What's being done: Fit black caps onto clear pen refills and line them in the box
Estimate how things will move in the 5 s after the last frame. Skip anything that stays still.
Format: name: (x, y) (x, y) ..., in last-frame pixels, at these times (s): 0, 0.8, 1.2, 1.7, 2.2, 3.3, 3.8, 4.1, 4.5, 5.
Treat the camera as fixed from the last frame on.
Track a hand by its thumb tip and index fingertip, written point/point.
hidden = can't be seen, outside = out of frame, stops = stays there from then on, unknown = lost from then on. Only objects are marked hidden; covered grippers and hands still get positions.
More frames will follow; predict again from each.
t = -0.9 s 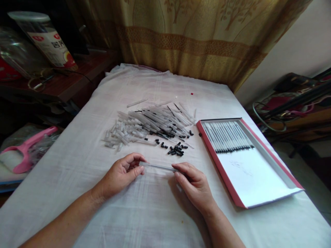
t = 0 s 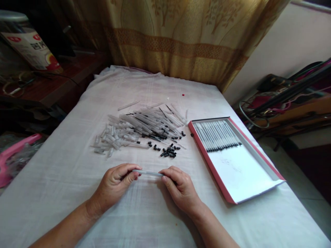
clear pen barrel: (149, 173) (239, 127) (235, 127) hidden hidden (239, 133) stops
clear pen barrel: (138, 145) (138, 145) (138, 145) (138, 145) (138, 145) (136, 146) (142, 163) (139, 156) stops
thin ink refill: hidden hidden hidden hidden hidden hidden hidden hidden (163, 140) (173, 140)
left hand: (141, 172)/(142, 169) (141, 167)/(141, 160) (142, 168)/(141, 163) (141, 169)/(141, 164) (140, 169)/(142, 165) (136, 167)/(141, 170) (129, 168)/(134, 159) (126, 163)/(129, 157) stops
right hand: (164, 175)/(158, 176) (247, 133)/(247, 131) (239, 134)/(239, 135) unknown

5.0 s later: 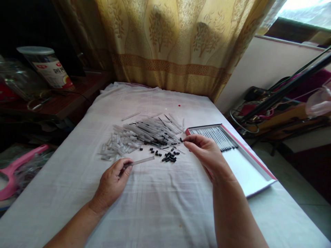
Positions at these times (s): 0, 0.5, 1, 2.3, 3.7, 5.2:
clear pen barrel: (142, 161) (142, 160) (143, 160) (151, 168) (153, 170) (150, 168)
thin ink refill: (173, 145) (170, 149) (159, 150) hidden hidden hidden
left hand: (131, 166)/(132, 162) (131, 167)/(131, 163) (132, 169)/(134, 165) (138, 173)/(139, 169) (139, 174)/(143, 169) (138, 173)/(137, 167)
right hand: (184, 143)/(182, 143) (180, 145)/(178, 146) (162, 154)/(156, 143) (166, 169)/(162, 165) (166, 172)/(163, 173) (169, 171)/(166, 168)

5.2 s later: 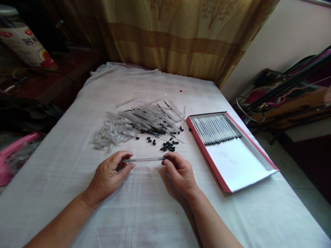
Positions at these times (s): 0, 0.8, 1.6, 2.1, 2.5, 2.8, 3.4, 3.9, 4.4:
clear pen barrel: (145, 159) (148, 161) (149, 159) (149, 157) (153, 156) (155, 154) (160, 152) (154, 157) (148, 160)
clear pen cap: hidden hidden (107, 147) (116, 150) (121, 154) (126, 156) (124, 154) (125, 155) (132, 160)
left hand: (132, 163)/(131, 157) (133, 163)/(132, 162) (112, 148)/(107, 145) (115, 154)/(115, 150) (122, 156)/(122, 151) (127, 158)/(128, 153) (123, 155)/(123, 153) (126, 156)/(127, 154) (130, 162)/(132, 159)
right hand: (165, 161)/(162, 158) (165, 161)/(163, 158) (163, 162)/(160, 161) (163, 163)/(158, 158) (167, 160)/(161, 158) (169, 158)/(163, 156) (173, 156)/(168, 154) (171, 160)/(166, 160) (168, 163)/(162, 163)

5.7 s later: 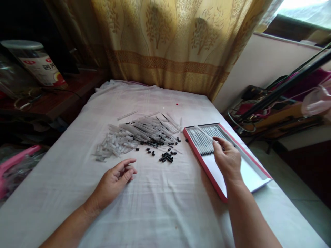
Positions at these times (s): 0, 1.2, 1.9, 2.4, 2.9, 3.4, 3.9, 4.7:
clear pen barrel: (205, 134) (228, 138) (228, 138) (228, 138) (228, 138) (228, 138) hidden hidden
clear pen barrel: hidden hidden (167, 143) (169, 151) (147, 164) stops
thin ink refill: (175, 149) hidden hidden hidden (175, 152) (177, 153) (186, 153) (165, 161)
left hand: (134, 170)/(134, 161) (135, 174)/(138, 170) (135, 174)/(139, 170) (132, 173)/(133, 159) (134, 173)/(136, 168) stops
right hand: (212, 142)/(210, 139) (176, 144)/(174, 141) (174, 144)/(173, 144) (181, 149)/(179, 149) (177, 155)/(174, 152) (184, 155)/(182, 155) (206, 149)/(205, 150) (171, 158)/(169, 158)

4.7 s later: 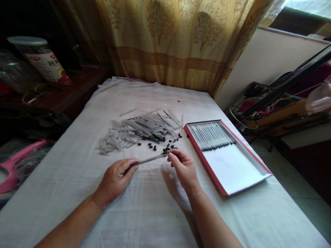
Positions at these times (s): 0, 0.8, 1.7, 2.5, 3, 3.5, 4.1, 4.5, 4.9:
small black cap: hidden (167, 152) (165, 156) (165, 158) (164, 162) (164, 161) stops
left hand: (137, 167)/(139, 162) (136, 166)/(138, 162) (136, 167)/(139, 162) (136, 167)/(139, 162) (137, 168)/(140, 163) (136, 168)/(139, 163) (137, 168)/(139, 164) (137, 167)/(139, 163) (138, 167)/(138, 169)
right hand: (172, 152)/(170, 152) (167, 156)/(165, 155) (167, 158)/(164, 156) (166, 159)/(163, 157) (165, 158)/(165, 167) (166, 161)/(163, 163) (166, 162)/(163, 159) stops

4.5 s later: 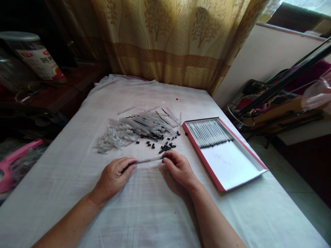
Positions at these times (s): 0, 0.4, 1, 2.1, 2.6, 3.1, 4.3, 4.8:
clear pen barrel: (149, 160) (149, 161) (149, 162) (145, 167) (150, 163) (155, 162) (150, 168) (183, 135)
clear pen cap: hidden hidden hidden hidden (114, 145) (136, 161) (141, 167) hidden
left hand: (135, 165)/(137, 161) (136, 165)/(136, 168) (137, 166)/(136, 168) (137, 166)/(135, 165) (116, 149)/(117, 146) (135, 165)/(135, 161) (139, 168)/(142, 167) (138, 164)/(140, 155)
right hand: (164, 160)/(161, 158) (164, 158)/(162, 157) (162, 159)/(161, 157) (154, 168)/(152, 168) (162, 165)/(159, 165) (170, 162)/(166, 162) (159, 171)/(156, 175) (191, 144)/(188, 143)

